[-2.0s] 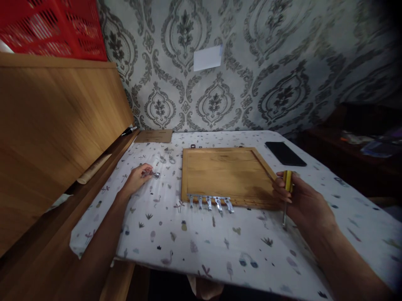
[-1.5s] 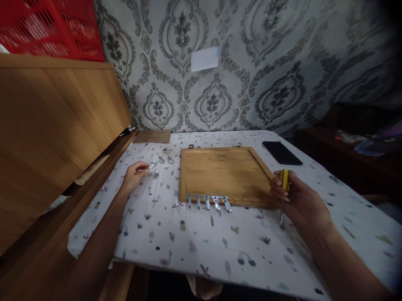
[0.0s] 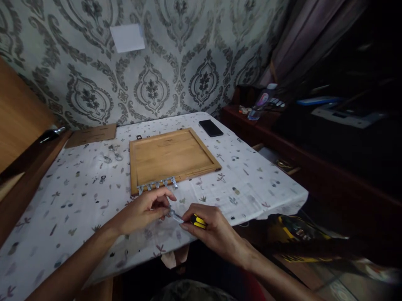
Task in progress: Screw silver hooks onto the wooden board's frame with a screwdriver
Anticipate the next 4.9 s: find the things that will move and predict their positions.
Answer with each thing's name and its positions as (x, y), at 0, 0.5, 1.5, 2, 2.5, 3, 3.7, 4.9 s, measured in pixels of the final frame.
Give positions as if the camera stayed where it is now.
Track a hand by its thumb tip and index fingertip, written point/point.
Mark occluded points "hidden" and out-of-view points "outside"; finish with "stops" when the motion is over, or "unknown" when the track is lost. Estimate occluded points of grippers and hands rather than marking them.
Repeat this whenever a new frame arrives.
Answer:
yellow and black screwdriver: (200, 223) (218, 198) (196, 182) stops
silver metal hook: (175, 215) (198, 191) (183, 179) (181, 178) stops
left hand: (170, 212)/(175, 204) (163, 172)/(167, 171) (164, 178)/(179, 180) (165, 179)/(179, 182) (167, 179)/(179, 182) stops
right hand: (179, 224)/(182, 228) (195, 197)/(204, 201) (181, 185)/(187, 184) (181, 184)/(185, 184) (181, 182)/(186, 182) (180, 183)/(186, 185) stops

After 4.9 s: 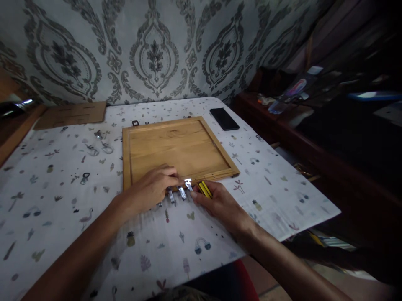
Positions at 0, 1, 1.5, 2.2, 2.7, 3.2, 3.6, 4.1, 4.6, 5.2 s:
yellow and black screwdriver: (207, 192) (236, 169) (218, 166) (213, 168) (209, 169) (206, 172) (202, 170) (202, 167) (202, 168) (205, 168)
left hand: (166, 183)/(183, 193) (177, 185)/(181, 193) (178, 187)/(189, 189) (172, 185)/(187, 187) (165, 183)/(187, 187) (158, 173)/(181, 171) (124, 160)/(147, 155) (35, 190)/(52, 182) (65, 180)/(76, 178) (81, 176)/(78, 180)
right hand: (188, 192)/(196, 197) (250, 136)/(229, 151) (235, 150)/(210, 158) (226, 155)/(206, 162) (218, 158)/(202, 166) (217, 159)/(202, 166) (211, 153)/(199, 164) (208, 151)/(198, 162) (211, 154)/(199, 163) (216, 155)/(198, 164)

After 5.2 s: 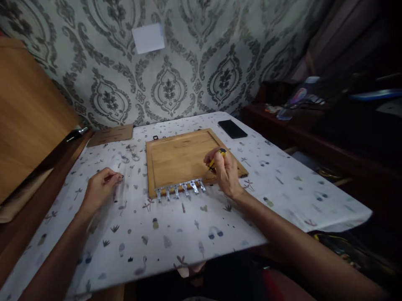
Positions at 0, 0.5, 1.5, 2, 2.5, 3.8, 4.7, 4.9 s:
small screw: (122, 176) (146, 177) (198, 177) (199, 178) (201, 179) hidden hidden hidden
left hand: (121, 175)/(118, 179) (168, 169)/(160, 169) (196, 176)/(196, 176) (198, 177)/(199, 177) (198, 178)/(200, 181) (199, 178)/(197, 185) (173, 169)/(174, 174) (154, 169)/(157, 172)

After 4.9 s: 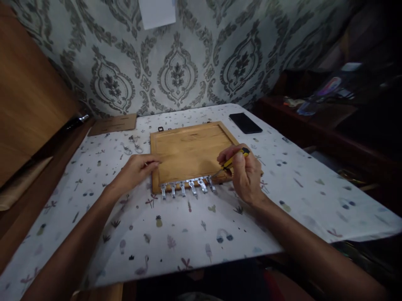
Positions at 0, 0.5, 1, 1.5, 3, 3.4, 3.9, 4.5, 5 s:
yellow and black screwdriver: (227, 165) (226, 164) (227, 165) (227, 165) (220, 159) stops
left hand: (158, 163)/(160, 167) (185, 176)/(199, 181) (186, 179)/(205, 183) (193, 180)/(201, 187) (193, 180)/(200, 188) (193, 180)/(200, 189) (195, 182)/(204, 190) (199, 187)/(206, 191) (194, 184)/(207, 188)
right hand: (236, 151)/(221, 161) (238, 152)/(223, 163) (237, 153)/(221, 162) (239, 152)/(223, 161) (231, 140)/(216, 148) (223, 147)/(224, 148) (222, 146)/(226, 149) (223, 148)/(222, 151) (215, 153)/(224, 151)

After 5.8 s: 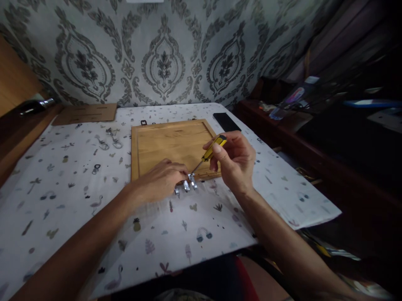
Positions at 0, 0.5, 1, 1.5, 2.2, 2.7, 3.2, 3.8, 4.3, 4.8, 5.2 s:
yellow and black screwdriver: (207, 156) (206, 158) (206, 157) (206, 157) (206, 157) (205, 158) (210, 156) (212, 164) (213, 200) stops
left hand: (183, 182)/(188, 188) (183, 184)/(187, 190) (185, 186)/(187, 190) (173, 174)/(191, 180) (177, 174)/(192, 182) (181, 178)/(190, 185) (181, 180)/(191, 187) (180, 179)/(190, 186) (182, 179)/(184, 189) (180, 178)/(185, 187) (183, 179)/(188, 187)
right hand: (214, 143)/(219, 143) (209, 144)/(213, 146) (208, 144)/(210, 146) (209, 143)/(209, 145) (209, 144)/(209, 146) (209, 144)/(210, 145) (218, 139)/(221, 143) (208, 143)/(209, 151) (195, 185)/(201, 187) (195, 183)/(201, 189) (195, 187)/(201, 193)

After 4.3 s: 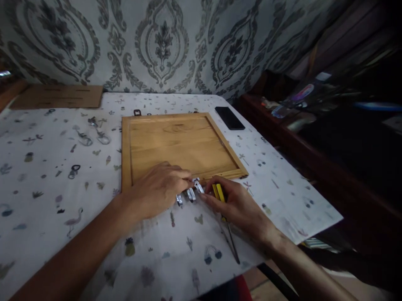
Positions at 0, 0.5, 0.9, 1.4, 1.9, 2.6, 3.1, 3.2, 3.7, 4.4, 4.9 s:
yellow and black screwdriver: (223, 213) (224, 212) (224, 212) (222, 208) (221, 210) (224, 208) (223, 210) (222, 209) (261, 182) (235, 166) (232, 166)
left hand: (184, 185)/(186, 196) (181, 184)/(188, 195) (186, 186)/(191, 194) (187, 185)/(198, 186) (188, 181)/(198, 184) (186, 189)/(194, 190) (186, 188)/(193, 191) (185, 188)/(192, 191) (180, 184)/(195, 189) (188, 188)/(199, 193) (189, 189)/(199, 192)
right hand: (200, 193)/(207, 195) (200, 191)/(207, 199) (201, 195)/(208, 203) (202, 195)/(205, 202) (200, 198)/(203, 208) (201, 198)/(209, 206) (199, 197)/(207, 205) (199, 196)/(206, 205) (260, 154)/(255, 164) (244, 150)/(244, 148) (238, 154)/(237, 151)

